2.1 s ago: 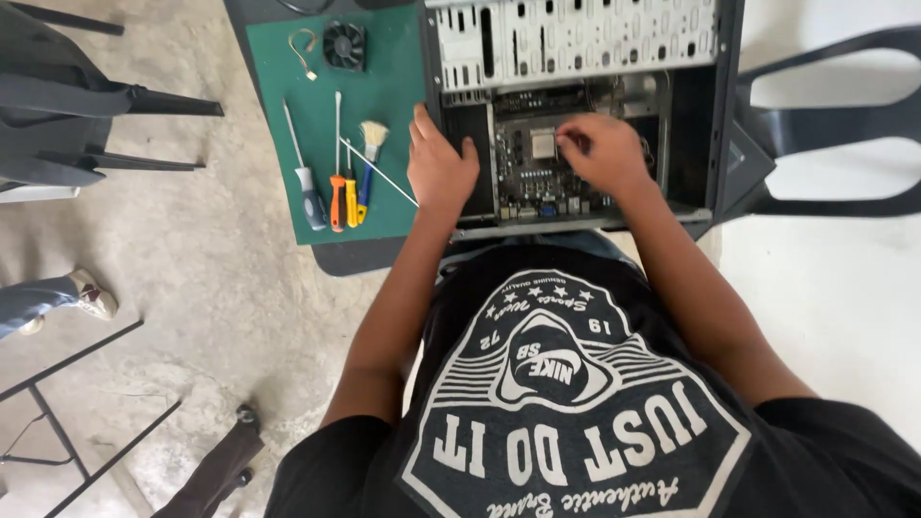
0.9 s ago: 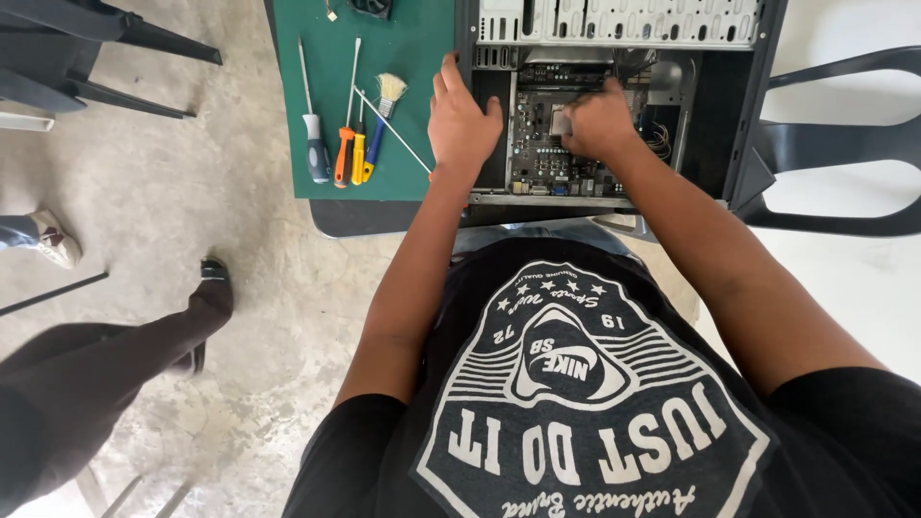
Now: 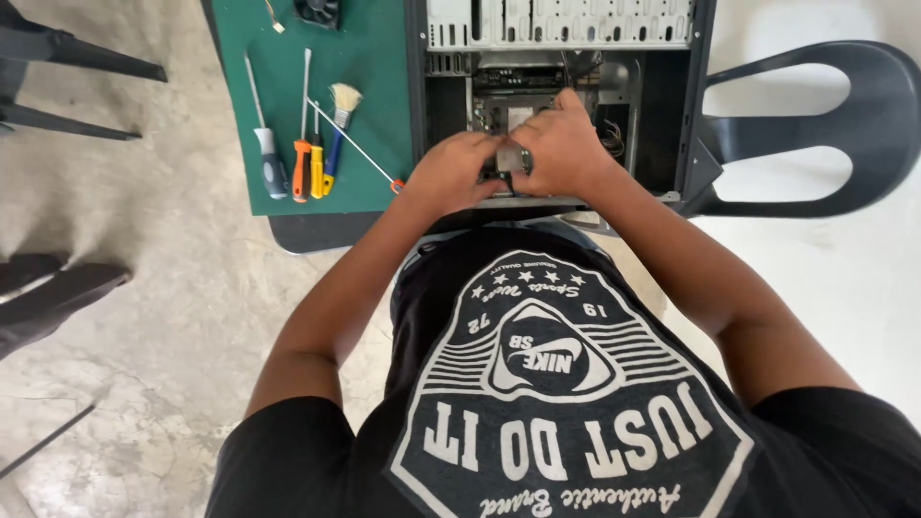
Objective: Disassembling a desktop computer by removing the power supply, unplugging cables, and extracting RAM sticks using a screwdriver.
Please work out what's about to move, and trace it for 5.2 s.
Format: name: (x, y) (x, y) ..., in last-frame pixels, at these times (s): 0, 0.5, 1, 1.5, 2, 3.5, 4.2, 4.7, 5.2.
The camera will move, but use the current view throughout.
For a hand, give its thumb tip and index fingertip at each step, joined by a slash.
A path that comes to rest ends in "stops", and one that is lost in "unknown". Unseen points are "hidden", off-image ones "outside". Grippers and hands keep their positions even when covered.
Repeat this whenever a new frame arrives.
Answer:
square CPU chip: (509, 157) (493, 163) (212, 18) outside outside stops
left hand: (503, 188)/(505, 138) (492, 183)/(479, 162) (230, 36)/(200, 17) outside (266, 25)/outside (480, 158)/(476, 94) (481, 154)/(478, 85) (488, 155)/(476, 81) (483, 103)/(494, 103)
right hand: (516, 166)/(522, 148) (489, 173)/(502, 150) (527, 163)/(530, 147) (519, 158)/(525, 154) (534, 153)/(538, 142) (581, 148)/(576, 84) (574, 152)/(571, 88) (577, 147)/(576, 86) (567, 114)/(569, 86)

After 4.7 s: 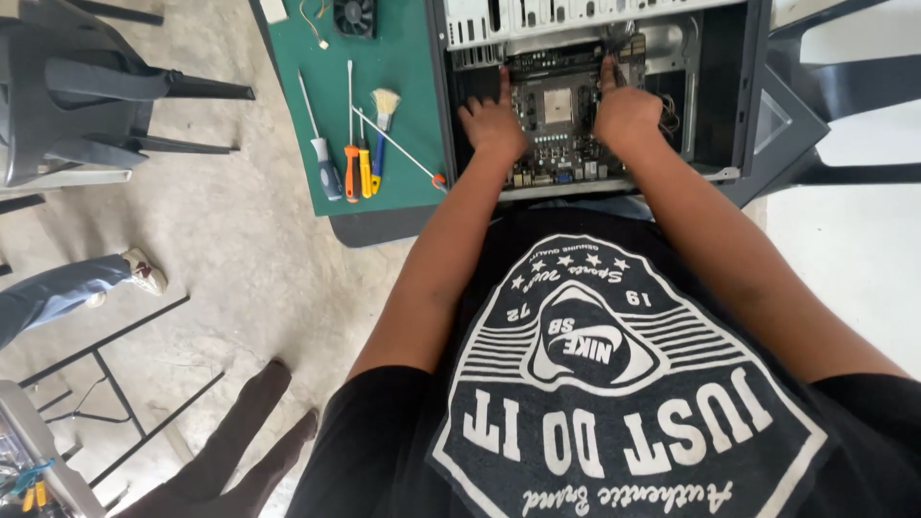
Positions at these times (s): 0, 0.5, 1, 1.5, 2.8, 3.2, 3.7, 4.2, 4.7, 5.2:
green RAM stick: (554, 60) (561, 60) (564, 62) (535, 71) (520, 105) (286, 70) (271, 57) (295, 65) (294, 62) (287, 61)
left hand: (520, 142)/(502, 67) (514, 89)/(525, 87) (523, 85)/(521, 59) (521, 82)/(523, 79) (478, 140)/(486, 141) (290, 108)/(297, 111) (274, 93)/(277, 92) (292, 97)/(292, 96) (316, 110)/(310, 108) (316, 113)/(306, 109)
right hand: (612, 126)/(609, 59) (599, 91)/(602, 60) (597, 103)/(617, 57) (609, 122)/(615, 65) (618, 84)/(601, 81) (600, 125)/(591, 119) (598, 124)/(592, 118) (590, 126)/(586, 122) (586, 127)/(581, 122) (599, 119)/(593, 115)

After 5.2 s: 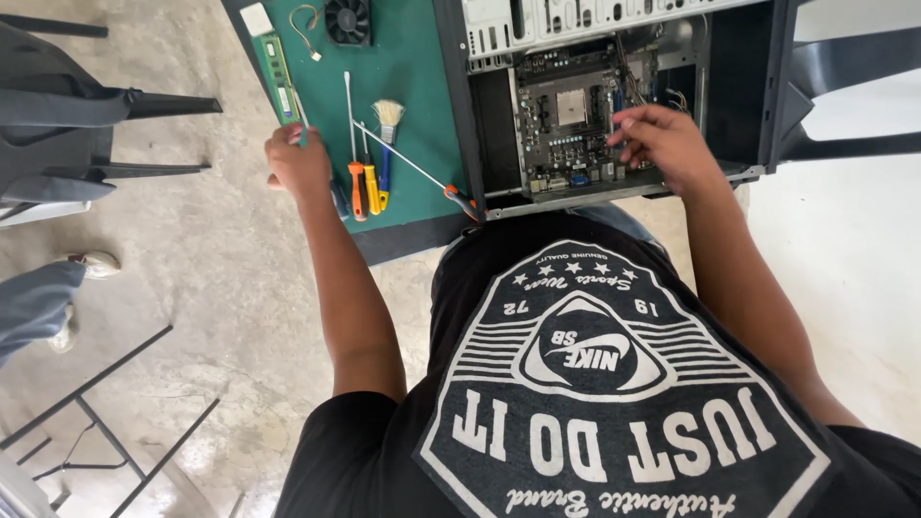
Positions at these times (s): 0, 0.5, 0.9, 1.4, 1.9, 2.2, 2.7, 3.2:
gray-blue handled screwdriver: (338, 199) (338, 199) (338, 199) (338, 199) (325, 194) (321, 180) (458, 144) outside
left hand: (313, 133)/(301, 129) (456, 107)/(446, 91) (457, 105)/(448, 90) (367, 215)/(333, 221) (346, 198)/(321, 212) (338, 193)/(319, 199) (432, 137)/(414, 106) outside
right hand: (625, 123)/(616, 118) (698, 77)/(694, 76) (640, 65)/(658, 47) (638, 112)/(634, 95) (615, 125)/(608, 111) (620, 127)/(610, 111) (637, 112)/(668, 19) outside/(731, 21)

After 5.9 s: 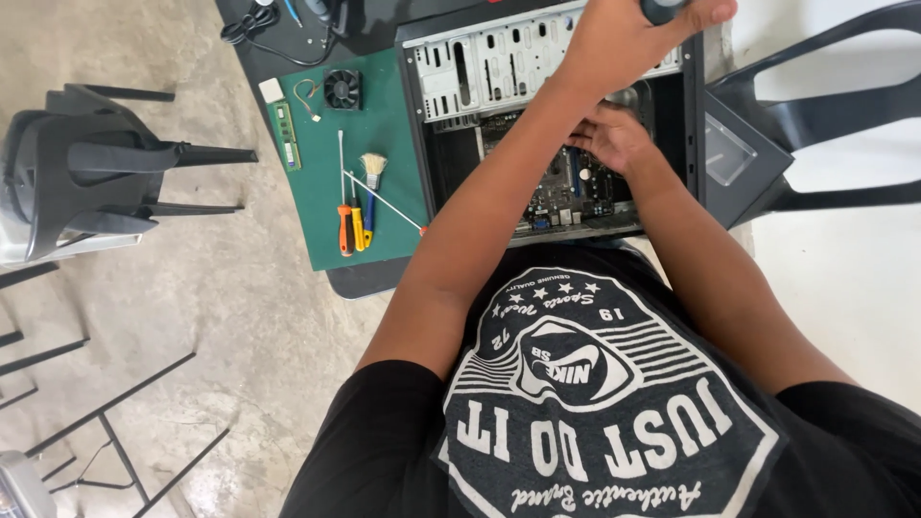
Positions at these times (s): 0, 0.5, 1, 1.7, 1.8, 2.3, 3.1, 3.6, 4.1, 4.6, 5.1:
gray-blue handled screwdriver: hidden (672, 12) outside outside outside (647, 10) (625, 11) outside (630, 24) (467, 55) (387, 166)
right hand: (578, 105)/(570, 103) (573, 109)/(566, 107) (577, 110)/(566, 110) (579, 111)/(568, 109) (579, 111)/(568, 109) (578, 107)/(568, 111) (586, 92)/(570, 93) (585, 93)/(569, 97) (558, 109)/(559, 91) (553, 125)/(589, 100) (596, 78)/(596, 66)

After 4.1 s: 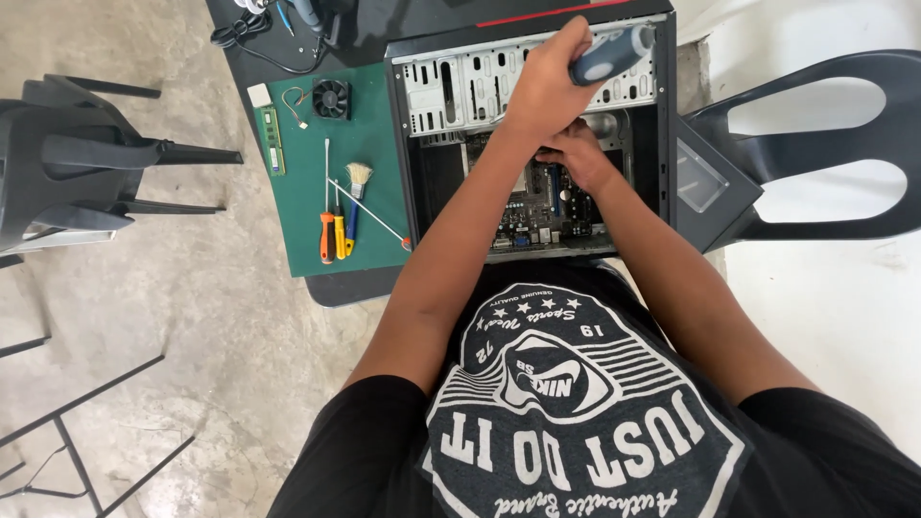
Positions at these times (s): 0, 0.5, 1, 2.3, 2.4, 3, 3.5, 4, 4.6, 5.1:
gray-blue handled screwdriver: (607, 58) (452, 76) (374, 177) (389, 177) (396, 176) (312, 104) (262, 42) (288, 129) (314, 188) (321, 190)
left hand: (604, 73)/(579, 61) (468, 97)/(432, 90) (395, 187)/(365, 195) (411, 190)/(405, 183) (415, 191)/(406, 182) (326, 126)/(302, 118) (281, 59)/(271, 60) (299, 147)/(288, 142) (319, 205)/(304, 203) (334, 216)/(313, 215)
right hand: (540, 130)/(542, 113) (534, 146)/(570, 124) (576, 104)/(576, 93) (408, 187)/(402, 178) (410, 185)/(403, 178) (447, 175)/(449, 172) (524, 193)/(525, 197) (508, 206)/(508, 202) (529, 118)/(545, 115) (578, 160)/(559, 139)

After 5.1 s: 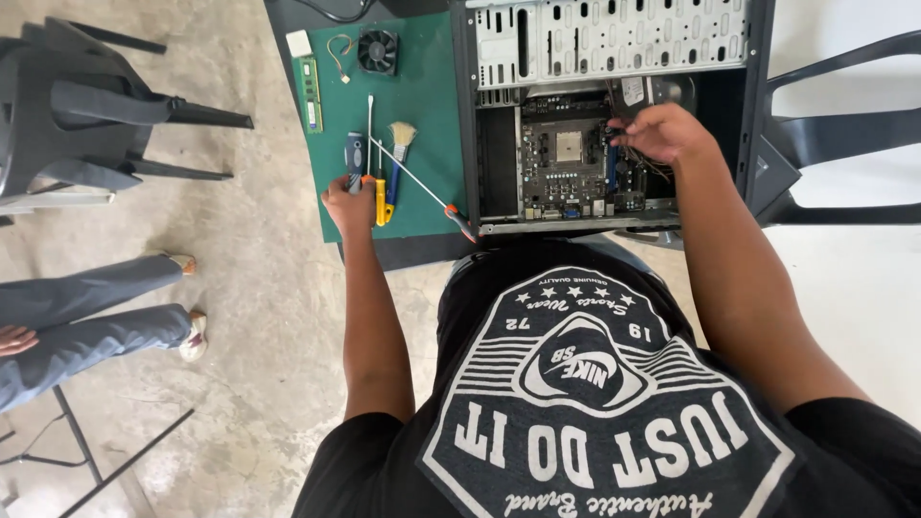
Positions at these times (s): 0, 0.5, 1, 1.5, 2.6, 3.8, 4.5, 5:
hard disk drive: (635, 92) (639, 109) (632, 113) (633, 119) hidden outside hidden hidden
left hand: (372, 182)/(349, 179) (360, 189)/(349, 182) (358, 189)/(345, 182) (357, 189)/(342, 184) (338, 201)/(327, 195) (348, 229)/(332, 230) (352, 217)/(319, 217) (491, 173)/(447, 128)
right hand: (640, 131)/(619, 109) (649, 161)/(630, 129) (649, 115)/(620, 111) (639, 159)/(645, 166) unknown

